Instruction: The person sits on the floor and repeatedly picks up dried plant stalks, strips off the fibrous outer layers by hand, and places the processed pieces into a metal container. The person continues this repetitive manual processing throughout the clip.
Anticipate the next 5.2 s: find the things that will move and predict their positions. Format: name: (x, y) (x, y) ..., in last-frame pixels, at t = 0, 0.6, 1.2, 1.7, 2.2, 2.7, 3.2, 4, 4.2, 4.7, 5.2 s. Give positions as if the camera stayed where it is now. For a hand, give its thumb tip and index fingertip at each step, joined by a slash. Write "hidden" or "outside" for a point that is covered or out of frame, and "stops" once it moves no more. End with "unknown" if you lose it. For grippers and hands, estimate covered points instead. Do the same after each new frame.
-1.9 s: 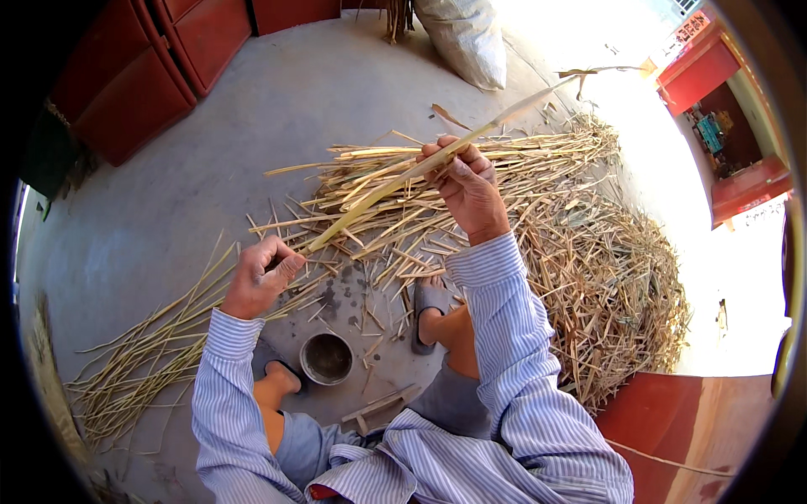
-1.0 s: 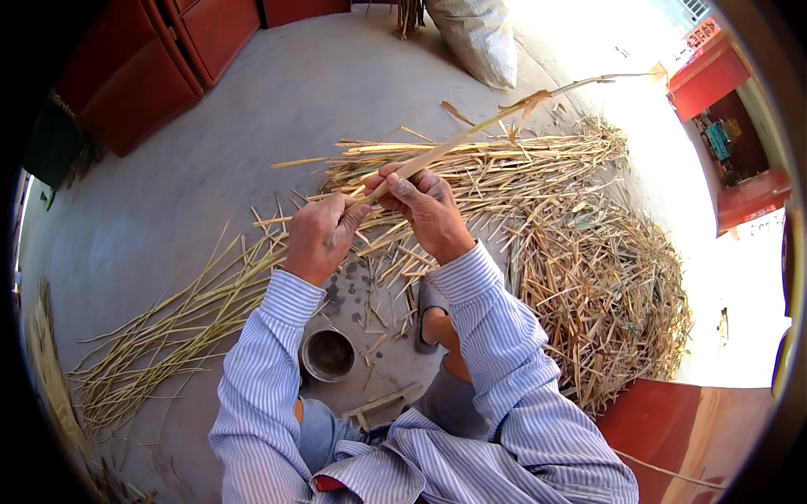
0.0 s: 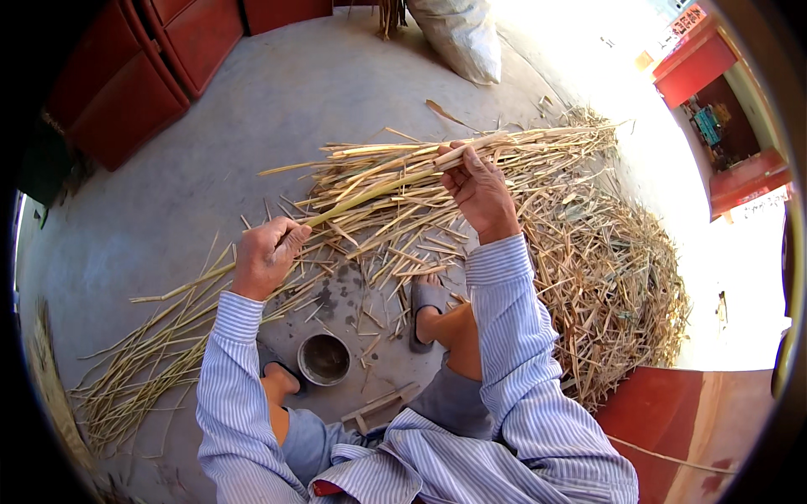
long dried plant stalk: (378, 192) (364, 187) (369, 181) (357, 191) (325, 190) (315, 206) (306, 205) (305, 210) (314, 207) (298, 214) (292, 220)
left hand: (310, 230)/(295, 233) (252, 238)/(231, 242) (242, 248)/(227, 250) (297, 235)/(281, 236) (229, 244)/(214, 247) (249, 242)/(236, 246) (245, 244)/(227, 247) (296, 217)/(284, 211) (310, 213)/(298, 213) (281, 233)/(264, 233) (280, 235)/(267, 237)
right hand: (473, 147)/(455, 143) (520, 160)/(507, 154) (475, 141)/(464, 137) (424, 148)/(407, 154) (471, 138)/(456, 148) (460, 144)/(445, 140) (423, 144)/(414, 151) (371, 170)/(360, 175) (387, 158)/(375, 158) (426, 144)/(416, 153) (429, 141)/(416, 146)

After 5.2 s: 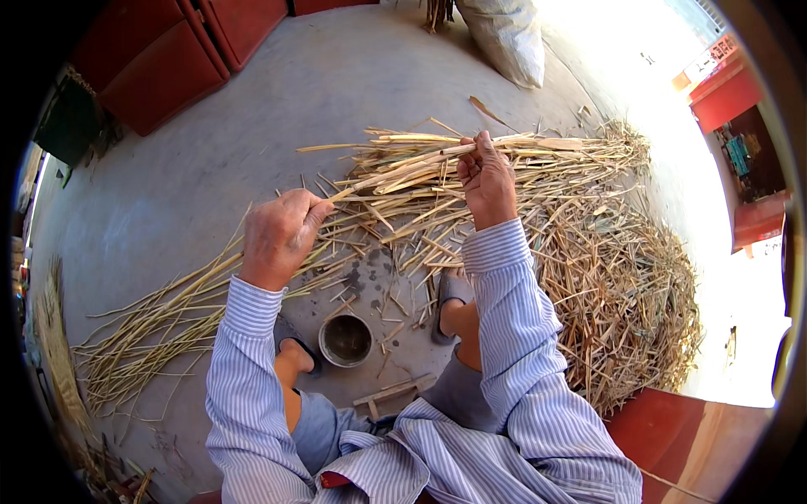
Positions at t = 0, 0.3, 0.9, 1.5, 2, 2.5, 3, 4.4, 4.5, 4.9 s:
long dried plant stalk: (340, 194) (340, 194) (343, 197) (348, 203) (329, 210) (332, 205) (318, 210) (314, 240) (315, 240) (289, 223)
left hand: (329, 207)/(314, 208) (339, 200)/(323, 206) (343, 204)/(331, 200) (343, 212)/(330, 213) (320, 220)/(306, 220) (333, 212)/(319, 214) (316, 217)/(307, 217) (336, 225)/(328, 227) (338, 225)/(328, 228) (312, 218)/(301, 225)
right hand: (481, 134)/(468, 138) (396, 159)/(385, 157) (424, 148)/(414, 155) (402, 157)/(393, 165) (449, 140)/(438, 146) (385, 169)/(377, 172) (445, 144)/(435, 153) (370, 180)/(365, 190) (374, 180)/(368, 188) (368, 180)/(358, 179)

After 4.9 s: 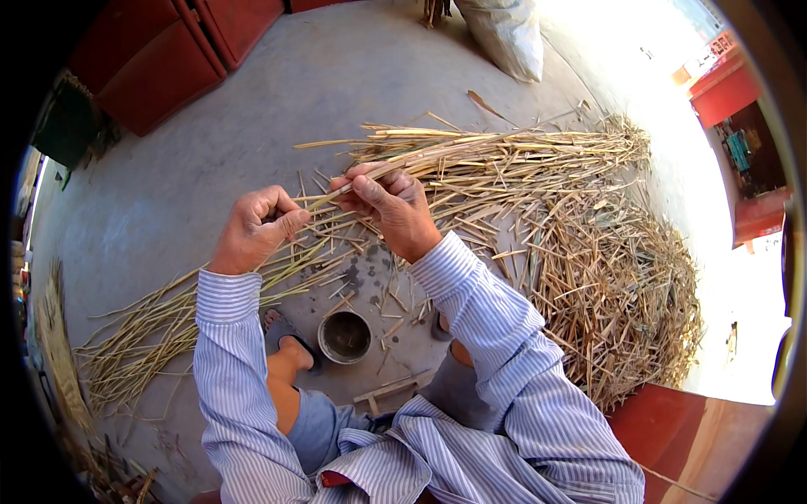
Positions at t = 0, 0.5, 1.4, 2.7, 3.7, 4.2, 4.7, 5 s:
long dried plant stalk: (284, 219) (268, 213) (322, 200) (231, 276) (156, 315) (225, 319) (258, 340) (264, 343)
left hand: (307, 215)/(296, 221) (274, 219)/(263, 225) (361, 191)/(346, 194) (347, 204)/(333, 203) (235, 258)/(234, 255) (317, 307)/(316, 298) (359, 342)/(362, 334) (372, 351)/(373, 345)
right hand: (363, 174)/(353, 174) (498, 129)/(485, 127) (404, 159)/(395, 154) (407, 193)/(398, 181) (396, 177)/(385, 192) (416, 239)/(413, 241) (429, 229)/(429, 230) (425, 217)/(428, 222)

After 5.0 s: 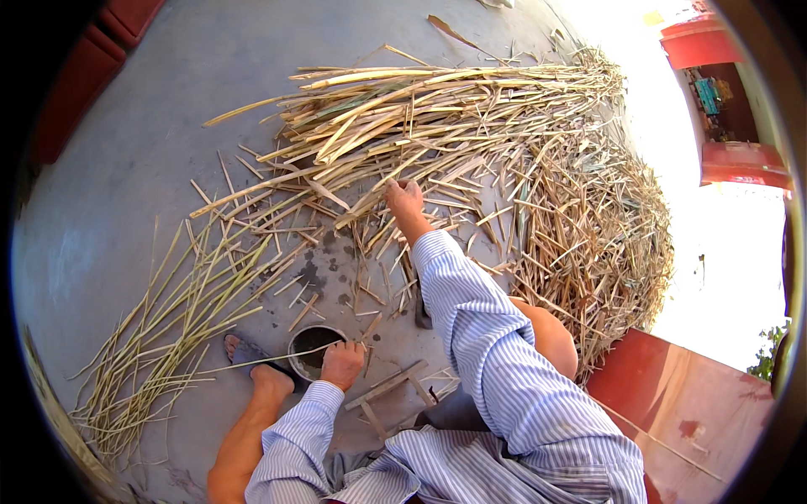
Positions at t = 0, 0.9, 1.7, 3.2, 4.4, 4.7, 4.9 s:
long dried plant stalk: (233, 367) (220, 368) outside stops
long dried plant stalk: (448, 139) (453, 126) (465, 216) (464, 156) (408, 153) (401, 153) (450, 161)
left hand: (353, 358)/(353, 351) (335, 358)/(336, 355) (261, 378)/(198, 364) (265, 292)/(232, 297) unknown
right hand: (389, 181)/(393, 184) (394, 146)/(396, 140) (508, 149)/(484, 154) (454, 143)/(421, 158) (374, 135)/(357, 150) (305, 161)/(281, 176) (383, 135)/(346, 148)

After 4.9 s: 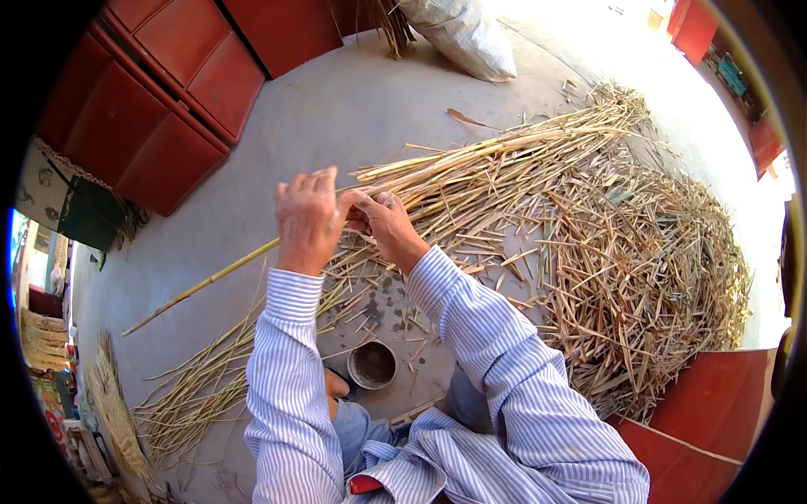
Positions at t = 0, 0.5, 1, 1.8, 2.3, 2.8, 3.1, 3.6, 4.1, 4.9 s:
long dried plant stalk: (385, 195) (372, 200) (367, 203) (370, 196) (329, 209) (353, 209) (346, 209) (329, 227) (308, 239) (267, 276)
left hand: (365, 196)/(346, 176) (310, 254)/(300, 250) (359, 217)/(348, 198) (308, 252)/(297, 253) (313, 242)/(302, 238) (279, 271)/(275, 273) (313, 242)/(301, 246) (272, 271)/(261, 269) (245, 288)/(238, 293) (271, 278)/(265, 279)
right hand: (353, 190)/(345, 198) (412, 165)/(401, 177) (369, 184)/(358, 192) (399, 167)/(389, 175) (375, 191)/(365, 200) (425, 154)/(415, 150) (404, 158)/(395, 164) (432, 155)/(427, 165) (495, 142)/(488, 147) (374, 370)/(376, 362)

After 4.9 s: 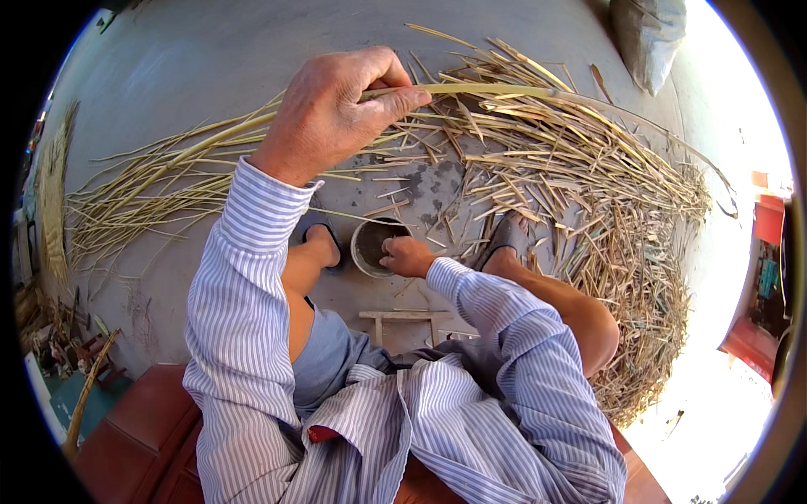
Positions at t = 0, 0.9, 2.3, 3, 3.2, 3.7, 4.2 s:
long dried plant stalk: (410, 91) (458, 88) (520, 102) (498, 87) (491, 86) (498, 100) (464, 79)
left hand: (419, 99)/(399, 91) (440, 98)/(407, 95) (449, 96)/(417, 99) (422, 85)/(398, 77) (440, 86)/(417, 80) (464, 105)/(436, 102) (385, 97)/(363, 87)
right hand: (387, 257)/(391, 246) (532, 113)/(520, 80) (642, 125)/(629, 114) (624, 117)/(610, 117) (642, 127)/(630, 129) (621, 111)/(611, 102) (647, 138)/(638, 136)

